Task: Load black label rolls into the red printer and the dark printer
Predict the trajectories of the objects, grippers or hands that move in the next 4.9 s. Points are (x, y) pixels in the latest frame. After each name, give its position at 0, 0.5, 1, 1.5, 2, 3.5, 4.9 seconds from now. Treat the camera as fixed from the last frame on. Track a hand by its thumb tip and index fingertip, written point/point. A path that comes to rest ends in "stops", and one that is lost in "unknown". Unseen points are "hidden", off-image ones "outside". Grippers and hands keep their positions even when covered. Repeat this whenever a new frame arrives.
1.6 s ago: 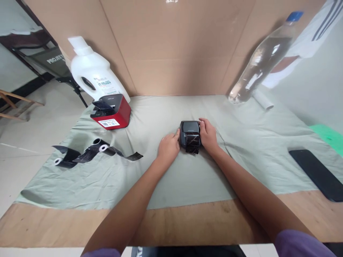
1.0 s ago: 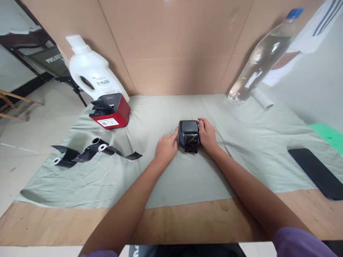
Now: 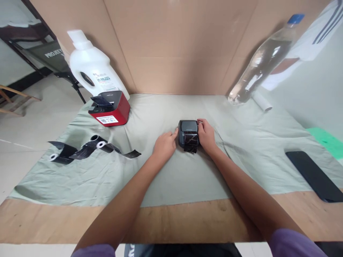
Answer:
black label roll with wide tail: (190, 142) (190, 142) (190, 142) (190, 142) (190, 142) (190, 142) (191, 130)
left hand: (172, 140)/(177, 129) (172, 139)/(177, 130) (171, 140)/(177, 130) (171, 140)/(177, 130) (172, 140)/(177, 130) (178, 130)/(182, 118) (186, 129)/(189, 126)

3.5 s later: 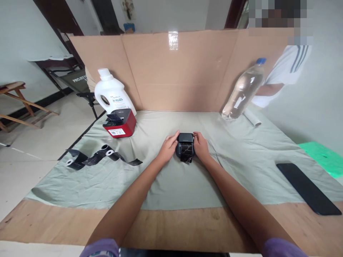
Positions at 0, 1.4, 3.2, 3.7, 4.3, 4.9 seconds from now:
black label roll with wide tail: (186, 152) (187, 142) (100, 169) stops
black label roll with short tail: (74, 163) (74, 163) hidden (186, 129) (186, 127) (183, 133)
left hand: (176, 141)/(179, 131) (183, 141)/(185, 138) unknown

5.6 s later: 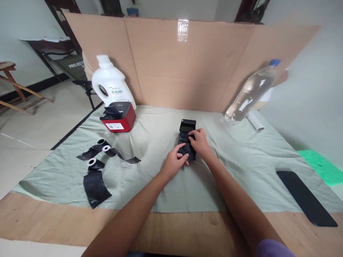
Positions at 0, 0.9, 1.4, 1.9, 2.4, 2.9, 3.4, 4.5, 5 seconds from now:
dark portable label printer: (187, 145) (187, 146) (187, 146) (187, 147) (213, 137) (247, 133) (249, 135) (247, 133) (247, 133)
red printer with black lid: (118, 117) (118, 117) (118, 117) (118, 117) (118, 117) (118, 117) (118, 117) (119, 117) (153, 123)
black label roll with short tail: (185, 139) (188, 146) (188, 146) (192, 152) (233, 141) (269, 120) (270, 122) hidden hidden
black label roll with narrow tail: (111, 111) (111, 111) (111, 111) (111, 111) (111, 111) (111, 111) (111, 111) (115, 112) (152, 118)
left hand: (189, 154)/(185, 144) (190, 158)/(194, 157) (177, 144)/(178, 137) (183, 138)/(179, 133) (207, 129)/(203, 125) (240, 126)/(238, 129) (242, 128)/(237, 125) (106, 111)/(110, 115) (140, 126)/(142, 117)
right hand: (190, 137)/(188, 135) (192, 135)/(190, 127) (192, 139)/(192, 133) (196, 142)/(193, 137) (217, 147)/(217, 134) (248, 141)/(254, 132) (249, 141)/(254, 135) unknown

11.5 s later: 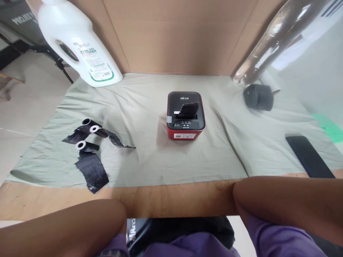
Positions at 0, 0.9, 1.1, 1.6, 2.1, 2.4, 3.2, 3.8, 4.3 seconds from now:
black label roll with narrow tail: (187, 111) (187, 111) (187, 111) (187, 111) (183, 115) (180, 113) (109, 102) (118, 104) (118, 104)
black label roll with long tail: (99, 131) (99, 131) (99, 131) (99, 131) (99, 131) (99, 131) (99, 131) (100, 120) (167, 102)

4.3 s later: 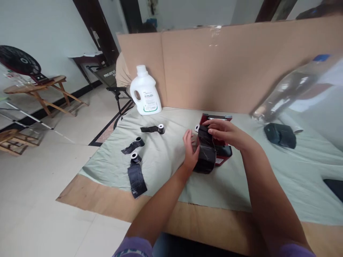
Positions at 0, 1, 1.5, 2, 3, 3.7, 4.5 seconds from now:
black label roll with narrow tail: (159, 128) (159, 128) (159, 128) (159, 128) (159, 128) (164, 133) (166, 146)
black label roll with long tail: (203, 132) (212, 144) (212, 149) (214, 154) stops
right hand: (207, 131)/(202, 126) (219, 134)/(218, 138) (233, 125)/(228, 128) (227, 140)/(225, 131) (229, 141)/(224, 134) (230, 141)/(224, 134) (218, 162)/(225, 138)

